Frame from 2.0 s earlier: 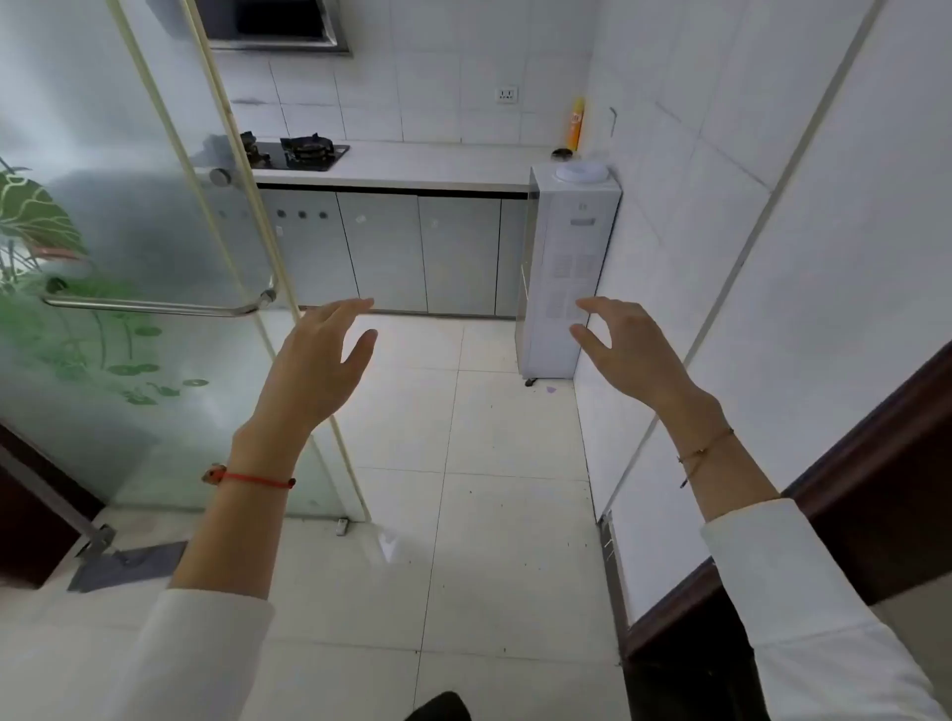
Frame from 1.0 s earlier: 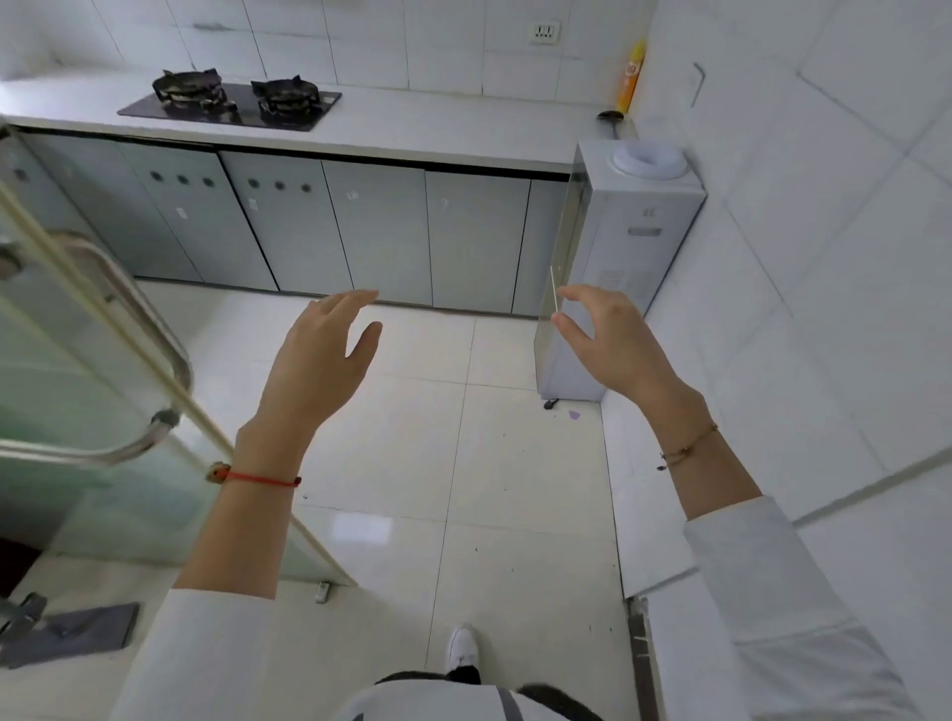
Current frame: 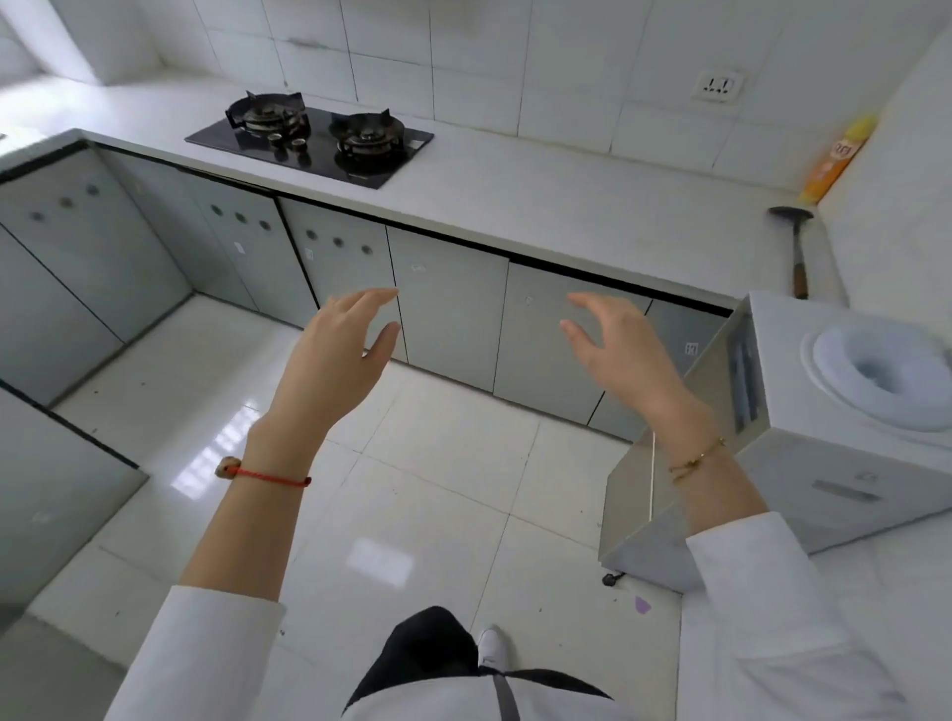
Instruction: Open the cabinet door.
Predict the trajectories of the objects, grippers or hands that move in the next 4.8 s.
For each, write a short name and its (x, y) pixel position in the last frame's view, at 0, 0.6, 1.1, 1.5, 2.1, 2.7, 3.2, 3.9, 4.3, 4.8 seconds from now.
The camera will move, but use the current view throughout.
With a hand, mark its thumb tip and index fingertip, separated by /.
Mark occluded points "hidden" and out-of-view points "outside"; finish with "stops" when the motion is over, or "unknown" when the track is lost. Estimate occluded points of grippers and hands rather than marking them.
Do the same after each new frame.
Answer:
grey cabinet door with black trim (left-hinged): (449, 309) (449, 309) (449, 309) (449, 309) (449, 309) (449, 309) (449, 309) (448, 301) (444, 311) (430, 321)
left hand: (393, 326)/(393, 292) (403, 206)/(402, 190) (410, 167)/(411, 156) (431, 165)/(430, 158) (455, 211)/(454, 207) (458, 283)/(458, 274) (475, 268)/(479, 261) (481, 256)/(483, 253) (473, 266)/(475, 260) (470, 318)/(452, 293)
right hand: (566, 321)/(571, 295) (515, 204)/(520, 192) (506, 174)/(513, 167) (519, 173)/(523, 167) (517, 220)/(518, 215) (504, 283)/(506, 272) (501, 276)/(506, 262) (503, 273)/(510, 259) (495, 280)/(500, 263) (471, 304)/(470, 285)

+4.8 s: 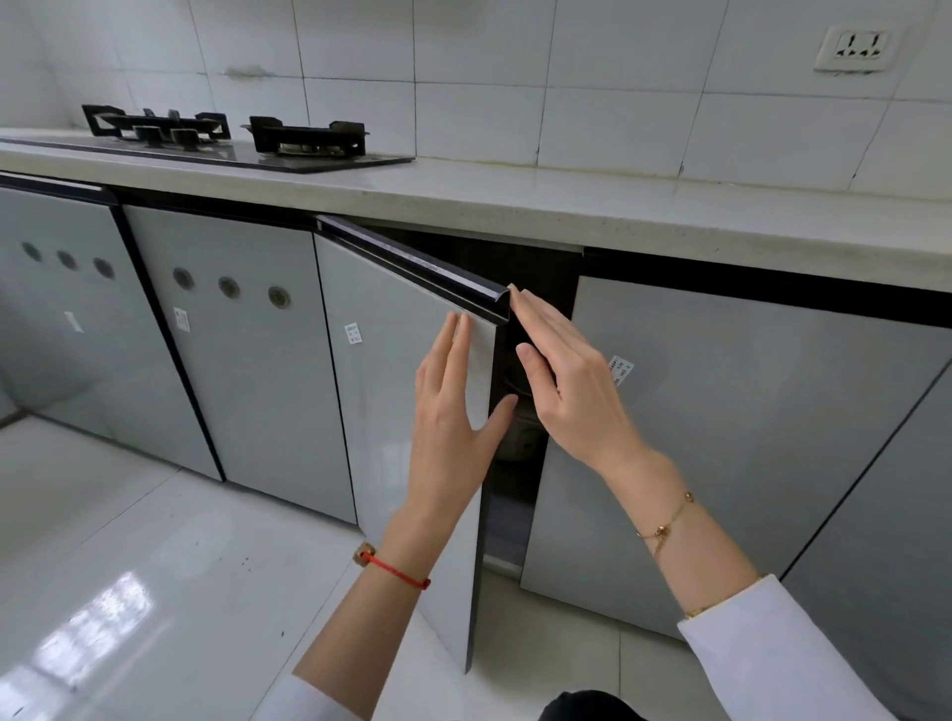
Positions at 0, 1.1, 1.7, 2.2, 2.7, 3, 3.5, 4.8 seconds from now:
grey cabinet door with black trim (left-hinged): (402, 431) (274, 469) (254, 444) (246, 455) (218, 442) stops
grey cabinet door with black trim (right-hinged): (707, 461) (707, 461) (707, 461) (707, 461) (707, 461) (707, 461) (707, 461) (743, 567)
left hand: (511, 394)/(464, 320) (106, 454)/(50, 367) (9, 436)/outside (39, 436)/outside (260, 378)/(215, 315) (427, 352)/(405, 300) (569, 328)/(551, 294) (711, 540)/(688, 497)
right hand: (522, 343)/(517, 289) (118, 378)/(70, 309) (16, 371)/outside (18, 363)/outside (305, 323)/(296, 255) (487, 309)/(490, 253) (584, 297)/(591, 251) (769, 467)/(810, 389)

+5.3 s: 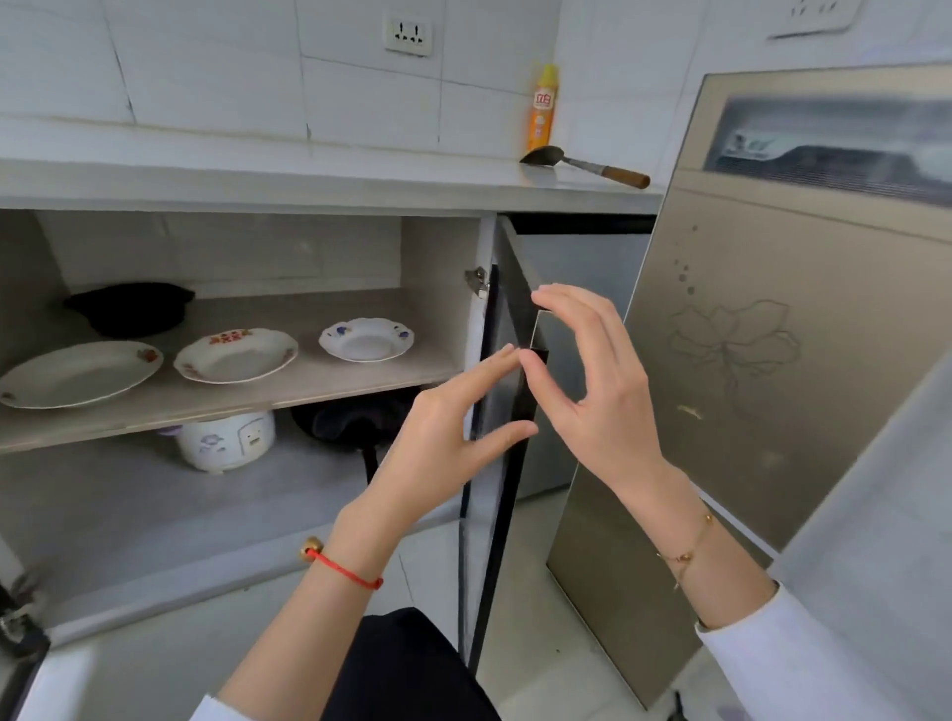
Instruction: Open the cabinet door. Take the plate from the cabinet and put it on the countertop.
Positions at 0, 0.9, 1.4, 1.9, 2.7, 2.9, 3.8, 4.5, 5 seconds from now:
grey cabinet door with black trim (right-hinged): (501, 453) (555, 430) (552, 434) (577, 484) stops
round white plate with orange fruit motif: (79, 375) (79, 375) (79, 375) (79, 375) (79, 375) (79, 375) (83, 365) (77, 383) (102, 464)
left hand: (535, 426)/(521, 346) (693, 431)/(695, 355) (671, 425)/(678, 359) (467, 369)/(467, 308) outside outside (14, 389)/(11, 385) (4, 424)/outside (11, 530)/outside
right hand: (531, 345)/(542, 297) (743, 332)/(755, 286) (729, 332)/(723, 280) (531, 299)/(532, 244) (176, 335)/(163, 303) (159, 327)/(148, 300) (137, 338)/(143, 347) (151, 367)/(154, 360) (190, 448)/(197, 426)

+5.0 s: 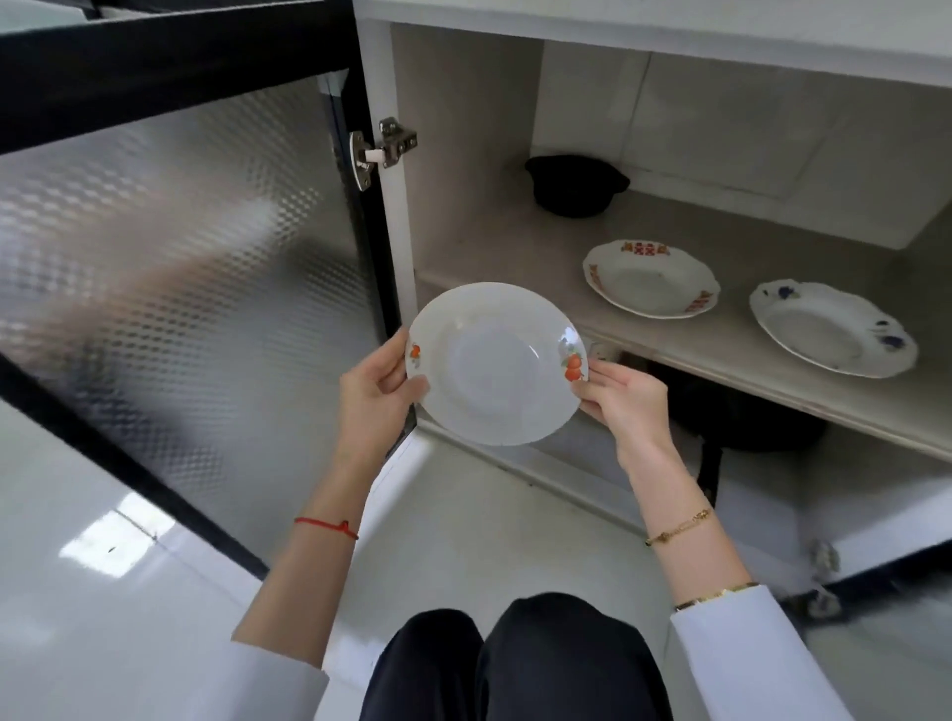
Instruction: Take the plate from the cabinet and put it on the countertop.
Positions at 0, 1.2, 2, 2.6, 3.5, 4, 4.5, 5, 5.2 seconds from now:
round white plate with orange fruit motif: (497, 363) (425, 248) hidden outside outside outside stops
left hand: (422, 390)/(408, 326) (264, 316)/(230, 232) unknown
right hand: (568, 387)/(582, 363) (566, 221)/(575, 190) unknown

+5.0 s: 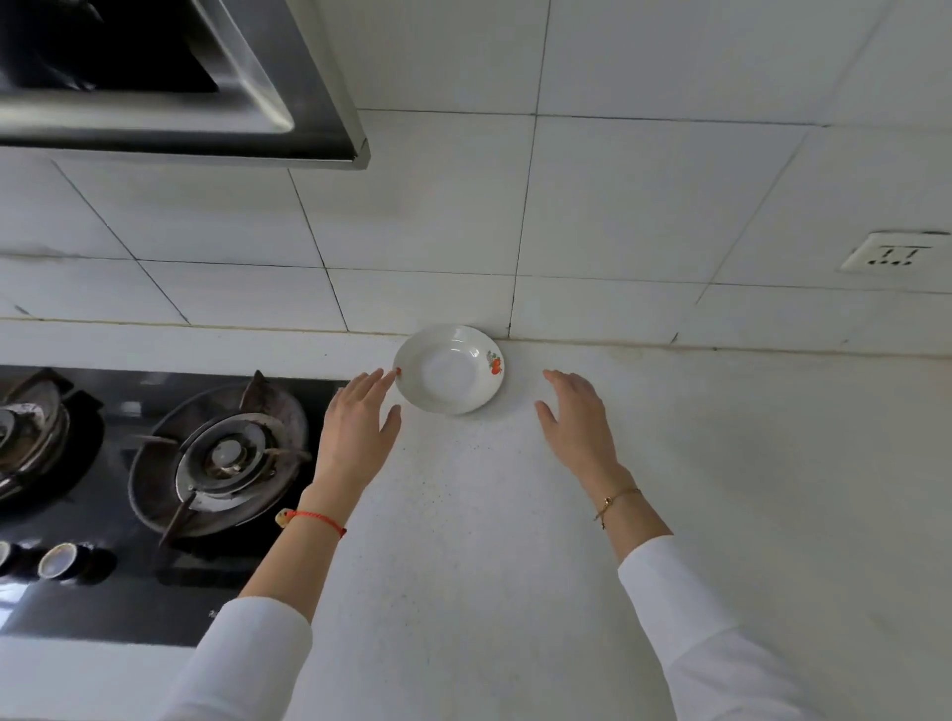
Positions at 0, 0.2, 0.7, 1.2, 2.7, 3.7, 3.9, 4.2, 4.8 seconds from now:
scalloped white plate with red patterns: (574, 642) (574, 642) (574, 642) (574, 642) (574, 642) (574, 642) (567, 631) (568, 632) (574, 694)
left hand: (395, 409)/(389, 373) (404, 457)/(400, 417) (481, 716)/(473, 653) outside outside (527, 619)/(509, 592) (525, 606)/(512, 583) (526, 609)/(529, 588) (523, 665)/(519, 633)
right hand: (543, 403)/(550, 373) (570, 443)/(578, 406) (726, 685)/(728, 616) outside outside (605, 610)/(610, 596) (602, 597)/(601, 589) (602, 599)/(594, 592) (610, 656)/(600, 636)

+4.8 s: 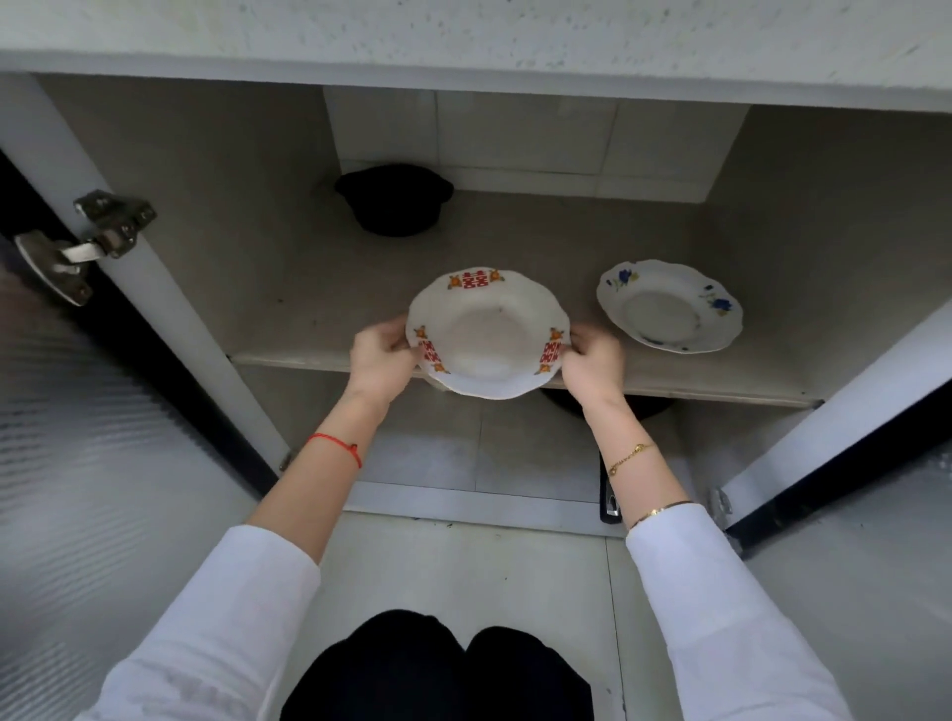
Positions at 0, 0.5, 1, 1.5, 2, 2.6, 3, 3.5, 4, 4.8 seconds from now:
scalloped white plate with red patterns: (488, 333) (451, 427) (405, 450) (220, 377) hidden hidden hidden hidden outside outside
left hand: (423, 358)/(423, 320) (367, 440)/(365, 383) (340, 475)/(326, 414) (141, 548)/(153, 426) unknown
right hand: (567, 351)/(553, 330) (551, 412)/(542, 379) (523, 449)/(518, 414) (527, 497)/(500, 434) unknown

